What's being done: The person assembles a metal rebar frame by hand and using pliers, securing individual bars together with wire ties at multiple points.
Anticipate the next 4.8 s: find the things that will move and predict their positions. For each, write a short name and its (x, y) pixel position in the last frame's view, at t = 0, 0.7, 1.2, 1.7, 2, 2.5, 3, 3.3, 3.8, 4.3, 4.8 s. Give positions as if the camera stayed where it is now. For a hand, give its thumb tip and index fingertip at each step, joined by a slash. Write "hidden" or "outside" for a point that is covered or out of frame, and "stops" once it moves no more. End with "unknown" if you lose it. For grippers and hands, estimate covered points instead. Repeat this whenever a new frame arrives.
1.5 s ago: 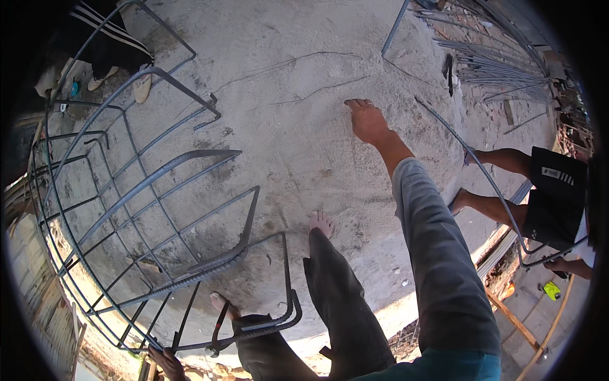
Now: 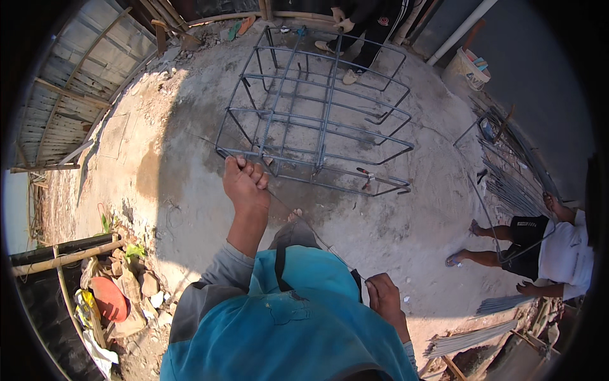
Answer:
thin tie wire: (303, 221) (254, 235) (313, 249) (305, 212) (312, 194) (312, 193) (305, 181) (292, 179) (239, 160) (258, 149) (278, 158)
left hand: (235, 157)/(241, 166) (198, 197)/(204, 195) (295, 233)/(313, 226) (258, 212)/(274, 195) (262, 206)/(280, 194) (259, 198)/(276, 182) (247, 178)/(260, 169) (235, 161)/(255, 155) (146, 92)/(152, 81) (175, 55)/(183, 46) (224, 69)/(228, 65)
right hand: (368, 283)/(369, 280) (440, 281)/(441, 273) (355, 260)/(373, 223) (286, 247)/(287, 238) (293, 245)/(293, 239) (287, 238)/(286, 236) (273, 222)/(273, 220) (259, 206)/(260, 205) (258, 228)/(266, 223) (311, 188)/(311, 188) (368, 159)/(360, 165)

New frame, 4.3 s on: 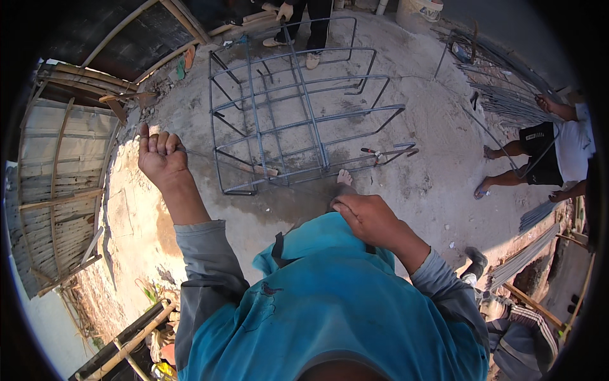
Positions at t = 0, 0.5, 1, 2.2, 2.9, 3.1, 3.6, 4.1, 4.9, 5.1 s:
thin tie wire: (262, 175) (295, 134) (336, 154) (301, 135) (305, 131) (309, 122) (313, 127) (309, 126) (308, 124) (310, 120)
left hand: (140, 137)/(142, 125) (193, 121)/(195, 114) (310, 136)/(317, 134) (302, 127)/(301, 129) (305, 129)/(305, 127) (307, 131)/(306, 127) (312, 132)/(309, 128) (311, 129)/(306, 125) (316, 132)/(313, 128) (320, 131)/(314, 123)
right hand: (334, 211)/(333, 206) (375, 157)/(369, 164) (344, 168)/(338, 167) (303, 144)/(299, 144) (308, 138)/(304, 136) (313, 129)/(309, 132) (318, 128)/(321, 129) (316, 138)/(314, 129) (316, 128)/(317, 128) (312, 115)/(314, 114)

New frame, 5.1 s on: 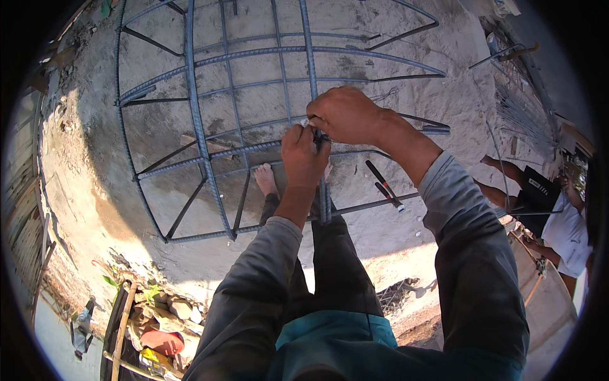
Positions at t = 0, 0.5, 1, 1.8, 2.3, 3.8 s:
pliers with black and orange handles: (384, 187) (384, 187) (384, 187) (411, 214) (394, 154) (381, 133)
thin tie wire: (316, 134) (330, 152) (280, 164) (312, 154) (332, 154) (312, 119)
left hand: (324, 142)/(317, 127) (320, 145)/(320, 135) (315, 142)/(308, 137) (407, 204)/(411, 196) (355, 154)/(364, 152) (330, 145)/(321, 134)
right hand: (321, 123)/(323, 119) (337, 166)/(342, 170) (379, 217)/(388, 211) (406, 234)/(406, 228) (424, 182)/(412, 168) (420, 154)/(412, 149)

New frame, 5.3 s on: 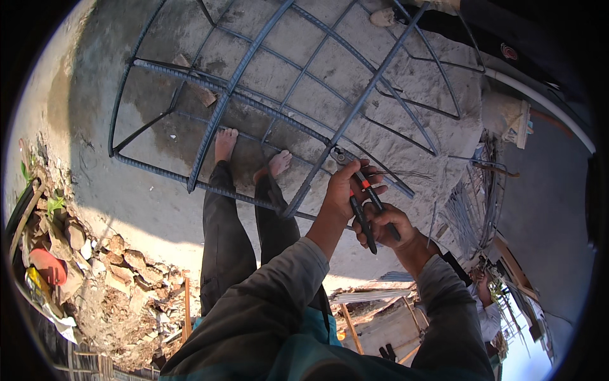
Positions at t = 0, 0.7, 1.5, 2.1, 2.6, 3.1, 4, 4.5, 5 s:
pliers with black and orange handles: (362, 189) (359, 189) (378, 178) (369, 181) (357, 191) (353, 190) (349, 183) (349, 185) (359, 170)
thin tie wire: (395, 174) (340, 166) (342, 157) (339, 166) (340, 173) (343, 167) (338, 162) stops
left hand: (356, 161)/(363, 163) (354, 172)/(359, 172) (370, 159)/(372, 161) (370, 165)/(373, 170) (358, 171)/(362, 173) (355, 168)/(356, 169) (347, 163)/(347, 163) (340, 155)/(342, 158) (341, 145)/(345, 146)
right hand: (379, 218)/(370, 217) (368, 228)/(370, 222) (393, 210)/(402, 190) (379, 222)/(396, 197) (385, 206)/(359, 226) (380, 208)/(358, 225) (369, 207)/(351, 209) (375, 203)/(361, 209) (368, 206)/(391, 180)

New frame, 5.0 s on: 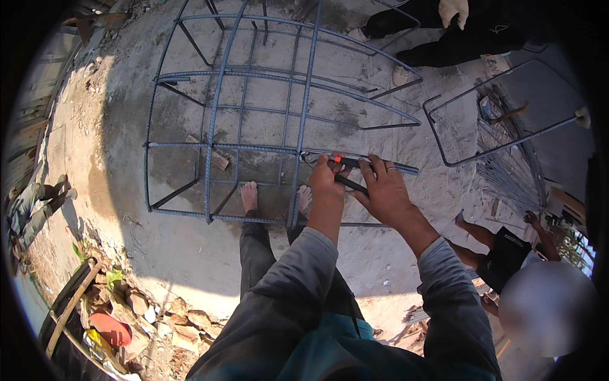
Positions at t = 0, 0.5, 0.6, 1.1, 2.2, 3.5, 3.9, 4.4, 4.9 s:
pliers with black and orange handles: (341, 166) (342, 177) (344, 171) (344, 163) (292, 153) (294, 158) (294, 159) (283, 163) (289, 153)
left hand: (323, 154)/(328, 154) (327, 153)/(330, 156) (326, 152)/(330, 152) (328, 149)/(333, 148) (296, 139)/(295, 141) (294, 144)/(292, 147) (295, 146)/(294, 145) (283, 142)/(284, 140) (291, 136)/(292, 144)
right hand: (356, 192)/(365, 159) (360, 190)/(361, 191) (363, 181)/(368, 183) (369, 167)/(372, 153) (425, 126)/(418, 123) (423, 62)/(419, 63) (423, 68)/(418, 71) (412, 138)/(410, 136) (427, 117)/(422, 120)

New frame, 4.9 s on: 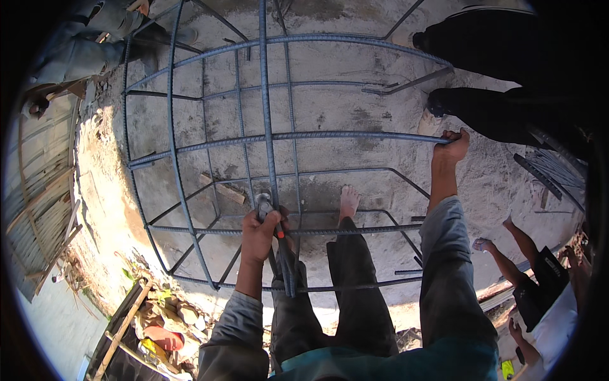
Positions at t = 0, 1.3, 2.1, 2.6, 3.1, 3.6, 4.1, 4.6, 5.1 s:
pliers with black and orange handles: (276, 229) (274, 231) (283, 303) (281, 280) (368, 106) (353, 106) (286, 273) (207, 232) (174, 230)
thin tie wire: hidden hidden (259, 285) (224, 334) (211, 301) (213, 316) (152, 297) (95, 226) (64, 156)
left hand: (274, 209)/(280, 213) (266, 209)/(275, 213) (273, 303)/(275, 302) (220, 336)/(249, 347) (203, 297)/(216, 288) (204, 308)/(217, 300) (146, 289)/(156, 284) (124, 273)/(126, 270) (66, 158)/(71, 152)
right hand: (464, 126)/(458, 132) (459, 119)/(459, 122) (296, 327)/(303, 303) (304, 297)/(292, 273) (399, 127)/(376, 99) (385, 125)/(377, 105) (271, 288)/(289, 262) (192, 240)/(200, 234) (162, 238)/(177, 227)

